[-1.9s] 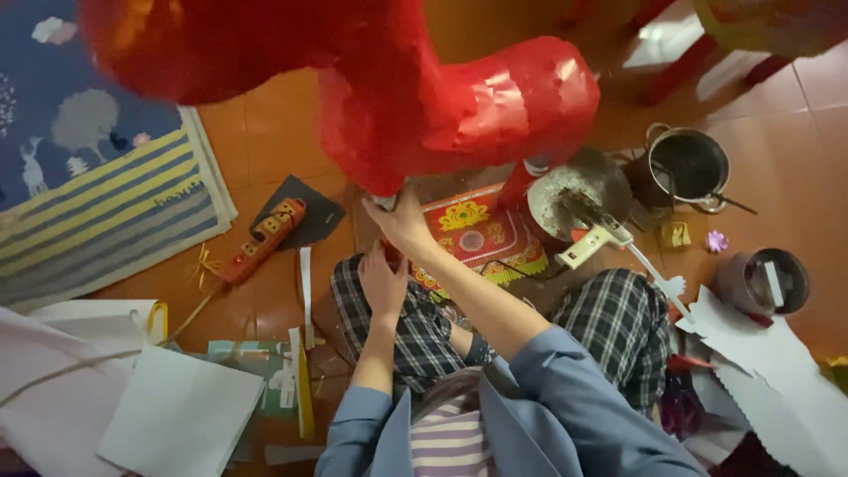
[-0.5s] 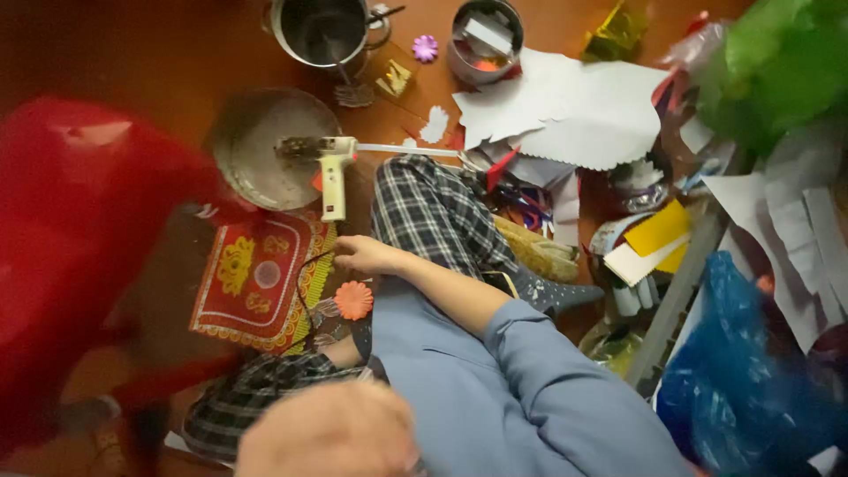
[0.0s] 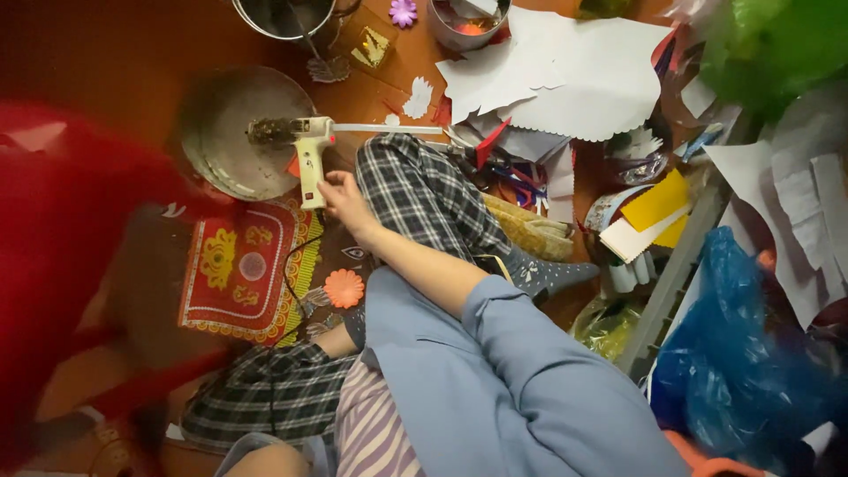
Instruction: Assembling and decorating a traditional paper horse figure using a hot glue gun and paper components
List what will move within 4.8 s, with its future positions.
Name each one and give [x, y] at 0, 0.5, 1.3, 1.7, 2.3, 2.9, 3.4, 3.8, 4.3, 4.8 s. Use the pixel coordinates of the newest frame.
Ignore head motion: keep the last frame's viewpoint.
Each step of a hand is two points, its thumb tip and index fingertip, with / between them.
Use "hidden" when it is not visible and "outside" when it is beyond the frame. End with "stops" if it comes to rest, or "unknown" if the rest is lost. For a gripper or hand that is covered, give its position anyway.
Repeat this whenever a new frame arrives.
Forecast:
red paper horse: [40, 252] [40, 252] outside outside outside outside outside stops
cream hot glue gun: [307, 139] [289, 123] [210, 340] [172, 374] [231, 259] [251, 177] [316, 106] [310, 114] stops
red and yellow fringed paper saddle panel: [249, 269] [249, 269] [249, 269] [249, 269] [249, 269] [249, 269] [249, 269] [249, 269] [253, 272] [258, 243]
right hand: [318, 182]/[329, 175] [278, 152]/[285, 147] [239, 360]/[212, 343] [206, 389]/[188, 371] [260, 309]/[250, 290] [250, 216]/[260, 210] [318, 126]/[331, 109] [246, 260]/[234, 242] [285, 344]/[276, 333] [301, 308]/[300, 307]

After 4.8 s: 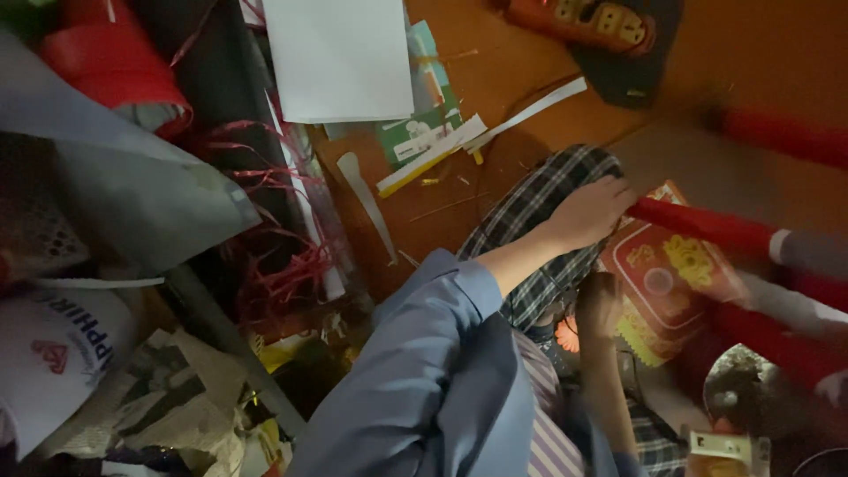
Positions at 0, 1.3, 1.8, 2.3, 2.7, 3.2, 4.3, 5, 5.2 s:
red paper horse: [808, 225] [808, 225] [808, 225] [808, 225] [808, 225] [808, 225] [808, 225] outside outside
red and yellow fringed paper saddle panel: [660, 278] [635, 356] [721, 387] outside outside outside outside outside outside
left hand: [622, 211]/[636, 197] [694, 297]/[680, 248] [820, 380]/[809, 380] outside outside outside outside outside outside
right hand: [586, 279]/[589, 281] [563, 344]/[564, 339] [728, 405]/[746, 399] outside outside outside outside outside outside

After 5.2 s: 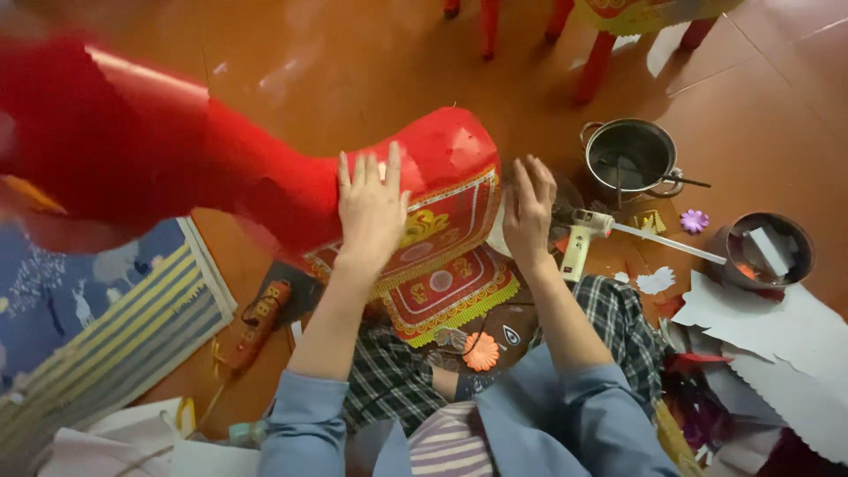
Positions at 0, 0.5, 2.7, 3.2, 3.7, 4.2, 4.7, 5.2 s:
red paper horse: [305, 199] [322, 193] [351, 167] stops
cream hot glue gun: [584, 225] [584, 225] hidden [367, 213] [403, 202] [599, 249] [582, 219] [575, 219]
left hand: [407, 193]/[392, 147] [319, 255]/[227, 232] [352, 317]/[355, 322] [349, 315]/[356, 318] [352, 313]/[357, 317] [358, 309]/[356, 311] [370, 317]/[372, 314] [370, 311]/[362, 317]
right hand: [511, 188]/[517, 163] [497, 170]/[521, 132] unknown

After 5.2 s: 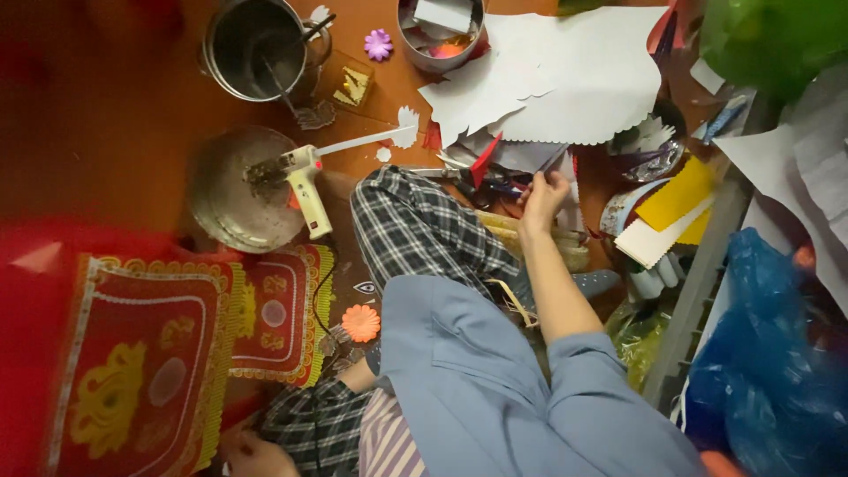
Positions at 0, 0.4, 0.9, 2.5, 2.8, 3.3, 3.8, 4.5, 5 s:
red paper horse: [26, 371] [26, 371] [26, 371] [26, 371] [26, 371] [26, 371] [26, 371] [26, 371] outside
white paper strip tassel: hidden hidden hidden [490, 165] [322, 232] outside outside outside outside
left hand: [242, 436]/[245, 443] [245, 432]/[251, 428] [246, 430]/[252, 423] [259, 421]/[246, 428] [212, 432]/[183, 433] outside outside outside unknown
right hand: [537, 171]/[545, 171] [537, 113]/[534, 93] [548, 158]/[583, 130] [495, 165]/[493, 160] [309, 270]/[287, 254] outside outside outside outside

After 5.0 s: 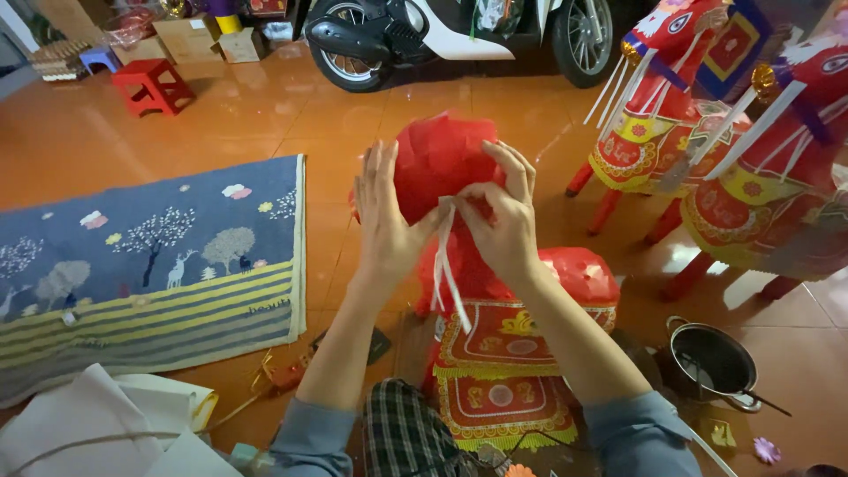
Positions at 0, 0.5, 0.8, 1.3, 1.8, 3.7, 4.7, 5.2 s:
cream hot glue gun: [648, 402] [648, 402] [648, 402] [648, 402] [648, 402] [648, 402] [653, 375] [609, 424]
white paper strip tassel: [445, 258] [448, 250] [451, 235] stops
wing-shaped paper ornament: [680, 405] [680, 405] [680, 405] [680, 405] [680, 405] [686, 448] [474, 404] [517, 375]
left hand: [450, 205]/[392, 142] [443, 195]/[394, 139] [434, 189]/[381, 140] [454, 356]/[456, 362] [431, 415]/[426, 425] [429, 407]/[427, 419] [475, 417]/[475, 409] [503, 382]/[505, 372]
right hand: [454, 194]/[463, 193] [461, 194]/[476, 189] [486, 185]/[519, 148] [512, 416]/[508, 402] [664, 455]/[667, 462] [682, 451]/[682, 447] [626, 385]/[635, 395] [605, 474]/[592, 448]

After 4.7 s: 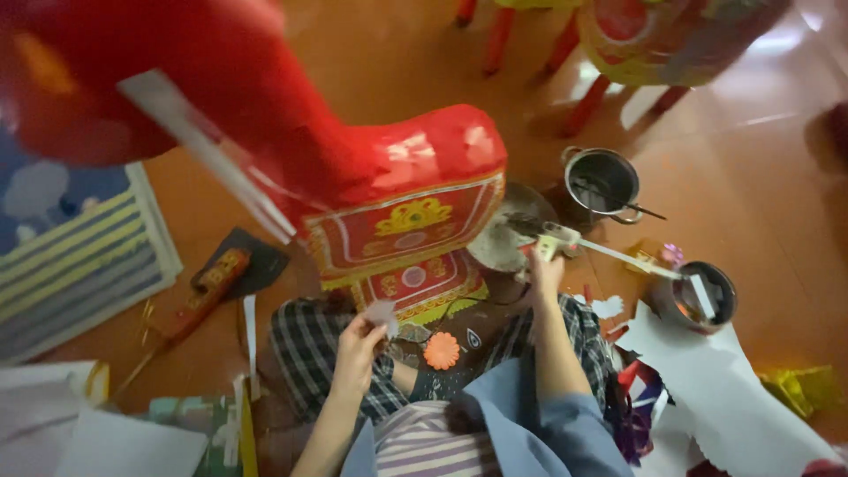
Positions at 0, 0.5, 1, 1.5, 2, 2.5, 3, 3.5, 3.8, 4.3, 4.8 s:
red paper horse: [331, 159] [331, 159] [331, 159] [331, 159] [331, 159] [331, 159] [323, 165] [329, 168] [327, 171] [336, 142] [336, 142]
cream hot glue gun: [551, 238] [510, 337] [480, 339] [545, 279] [549, 253] stops
white paper strip tassel: [205, 148] [205, 148] [205, 148] [205, 148] [205, 148] [205, 148] [205, 148] [205, 148] [205, 148] [205, 148] [271, 160]
wing-shaped paper ornament: [380, 315] [407, 292] [401, 292] [412, 299] [398, 279] [315, 261] [190, 95] [213, 89] stops
left hand: [385, 326]/[384, 318] [393, 304]/[395, 289] [388, 307]/[387, 295] [394, 309]/[398, 301] [393, 292]/[389, 287] [253, 301]/[268, 296] [204, 134]/outside [189, 108]/outside [168, 114]/outside [166, 198]/[170, 187] [262, 183]/[255, 171]
right hand: [529, 247]/[539, 252] [504, 357]/[494, 332] [477, 373]/[476, 348] [524, 306]/[517, 302] [521, 256]/[529, 240] [356, 256]/[351, 247] [194, 99]/[209, 90] [215, 82]/[242, 79] [255, 122]/[279, 121] [272, 202]/[242, 183] [288, 207]/[278, 199]

